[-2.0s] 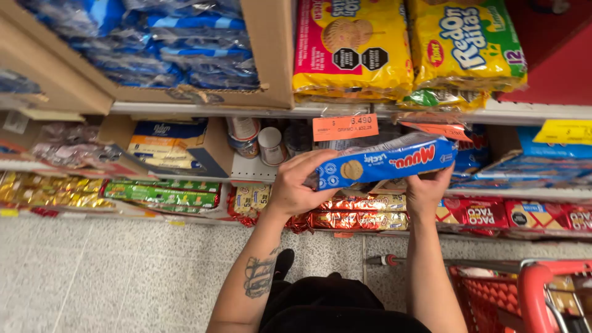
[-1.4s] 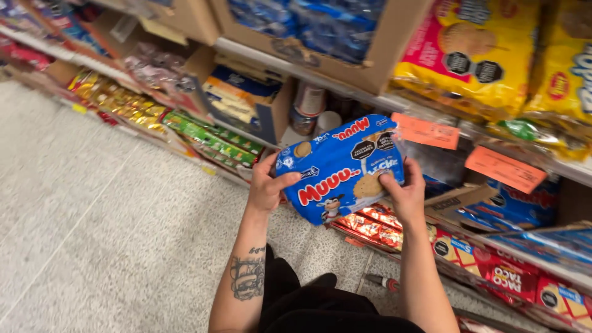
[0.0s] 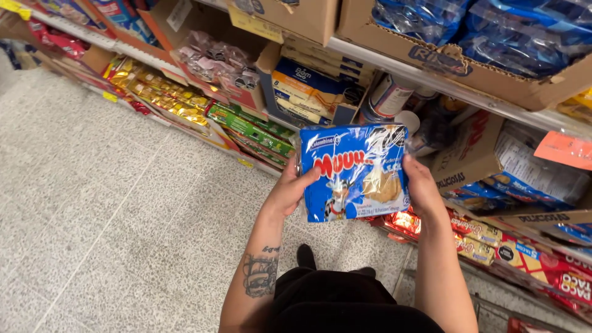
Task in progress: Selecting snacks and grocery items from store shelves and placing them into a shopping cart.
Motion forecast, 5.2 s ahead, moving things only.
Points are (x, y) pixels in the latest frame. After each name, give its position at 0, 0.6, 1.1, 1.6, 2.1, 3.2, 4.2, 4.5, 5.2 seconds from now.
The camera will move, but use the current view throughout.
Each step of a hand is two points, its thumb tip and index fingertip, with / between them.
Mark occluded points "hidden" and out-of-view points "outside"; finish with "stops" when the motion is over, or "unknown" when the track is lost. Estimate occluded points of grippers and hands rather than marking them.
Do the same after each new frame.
blue Muuu cookie pack: (353, 173) (398, 174) (427, 179) (513, 215) outside outside outside stops
pink and orange cookie cup: (390, 95) (390, 95) (390, 95) (390, 95) (390, 95) (390, 95) (390, 95) (390, 95) (407, 147)
left hand: (318, 169)/(312, 147) (335, 160)/(335, 151) (343, 158)/(344, 157) (400, 178)/(405, 180) (467, 219)/(467, 215) (493, 211)/(451, 184) (449, 197)/(429, 170) (427, 176)/(422, 154) (413, 130)/(410, 120)
right hand: (407, 156)/(391, 159) (448, 169)/(425, 167) (466, 188)/(445, 183) (501, 227)/(486, 217) (562, 248)/(532, 233) (551, 219)/(543, 207) (519, 211)/(530, 201) (479, 204)/(481, 196) (454, 195)/(453, 191)

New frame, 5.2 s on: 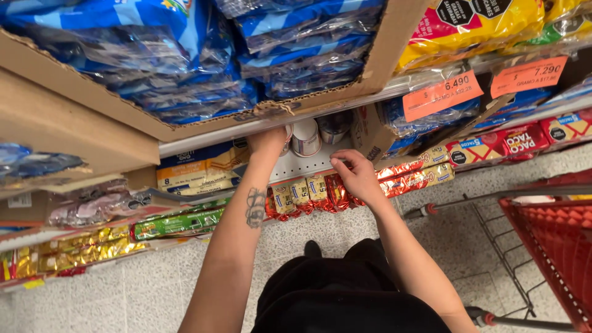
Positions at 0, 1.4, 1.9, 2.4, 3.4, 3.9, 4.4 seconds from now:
pink and orange cookie cup: (284, 136) (363, 174) (362, 181) (364, 193) (359, 179) (340, 181) (330, 173)
left hand: (281, 117)/(274, 110) (323, 172)/(330, 171) (347, 185)/(332, 156) (330, 183)/(351, 176) (322, 168)/(336, 170) (326, 169)/(320, 162) (312, 164)/(314, 165)
right hand: (333, 161)/(333, 156) (347, 188)/(363, 154) (378, 157)/(358, 151) (389, 164)/(348, 155) (369, 151)/(349, 151) (353, 150)/(338, 152) (341, 157)/(330, 162)

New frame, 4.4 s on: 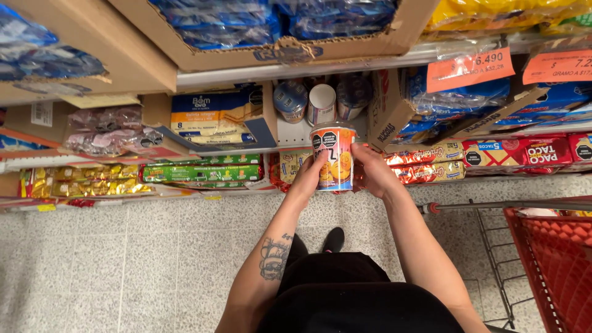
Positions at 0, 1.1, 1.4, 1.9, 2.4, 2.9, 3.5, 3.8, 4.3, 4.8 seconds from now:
pink and orange cookie cup: (334, 157) (317, 135) (309, 132) (319, 141) (303, 139) (289, 142) stops
blue, orange and cream cracker pack: (215, 111) (215, 111) (215, 111) (215, 111) (215, 111) (215, 111) (215, 111) (215, 111) (215, 111) (190, 181)
left hand: (324, 151)/(328, 152) (333, 136)/(312, 116) (335, 130)/(321, 121) (331, 126)/(335, 129) (324, 137)/(318, 125) (305, 164)/(308, 159) (268, 171)/(271, 167) (255, 162)/(257, 159) (260, 155)/(268, 152) (258, 143)/(268, 140)
right hand: (355, 145)/(345, 150) (347, 110)/(329, 122) (346, 107)/(329, 124) (340, 111)/(330, 124) (346, 115)/(326, 124) (332, 135)/(318, 145) (310, 154)/(297, 164) (293, 165)/(287, 163) (299, 156)/(293, 156) (303, 143)/(294, 146)

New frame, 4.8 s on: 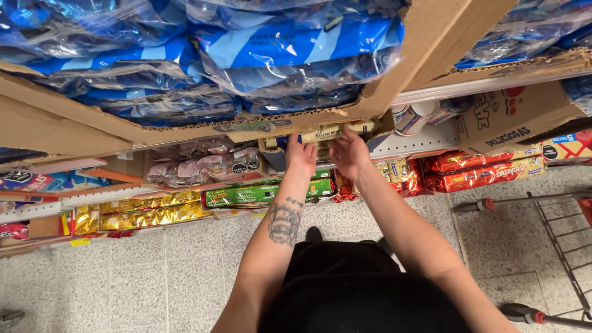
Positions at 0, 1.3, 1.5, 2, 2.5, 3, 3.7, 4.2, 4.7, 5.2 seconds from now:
blue, orange and cream cracker pack: (322, 133) (319, 114) (321, 112) (332, 111) (336, 113) (330, 116) (315, 118) (324, 119) (326, 119) (300, 125)
left hand: (293, 131)/(301, 130) (305, 126)/(300, 120) (305, 128)/(303, 119) (308, 135)/(311, 127) (310, 138)/(310, 127) (305, 139)/(305, 128) (298, 131)/(295, 128) (302, 125)/(306, 126) (302, 132)/(309, 136) (293, 136)/(308, 148)
right hand: (346, 127)/(335, 131) (348, 111)/(340, 115) (346, 115)/(343, 118) (351, 130)/(344, 121) (351, 135)/(343, 122) (345, 136)/(339, 125) (333, 126)/(328, 127) (344, 128)/(334, 128) (343, 134)/(338, 135) (347, 150)/(338, 152)

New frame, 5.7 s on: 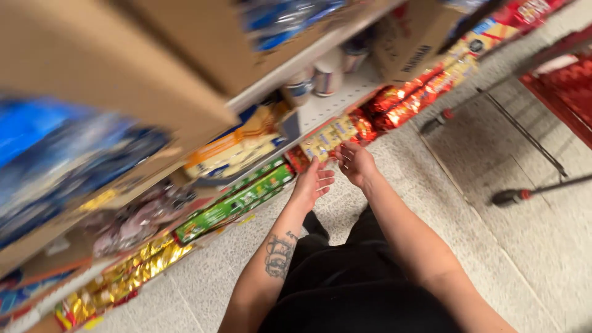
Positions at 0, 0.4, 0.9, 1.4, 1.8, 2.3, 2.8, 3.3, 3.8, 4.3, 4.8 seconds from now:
long red Crakeñas cracker pack: (426, 94) (426, 94) (426, 94) (426, 94) (487, 26) (503, 28) (550, 16) outside outside outside outside
left hand: (314, 157)/(325, 167) (356, 135)/(359, 141) (426, 98)/(420, 88) (454, 73)/(454, 41) (458, 61)/(460, 29) (487, 49)/(471, 28) (512, 40)/(501, 29) outside outside outside outside
right hand: (347, 143)/(343, 143) (398, 128)/(394, 128) (462, 85)/(451, 86) (485, 62)/(467, 63) (494, 43)/(474, 41) (522, 33)/(500, 29) (577, 23)/(565, 9) outside outside outside outside

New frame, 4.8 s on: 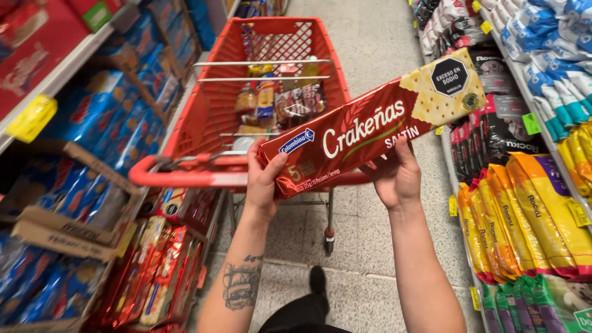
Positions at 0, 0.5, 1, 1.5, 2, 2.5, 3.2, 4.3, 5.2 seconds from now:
long red Crakeñas cracker pack: (372, 125) (338, 120) (300, 141) (288, 126) (268, 106) (233, 139) (236, 177) (236, 206) hidden
left hand: (281, 154)/(266, 137) (271, 182)/(257, 161) (256, 238)/(233, 217) (237, 205)/(215, 205) (261, 184)/(241, 188) (265, 193)/(253, 205) (267, 182)/(245, 195) (276, 188)/(261, 200) (305, 133)/(275, 131)
right hand: (404, 138)/(389, 125) (371, 116)/(355, 105) (328, 125)/(306, 119) (314, 120)/(297, 117) (280, 98)/(268, 87) (248, 134)/(240, 118) (243, 173)/(242, 169) (259, 161)/(258, 160) (233, 125)/(225, 122)

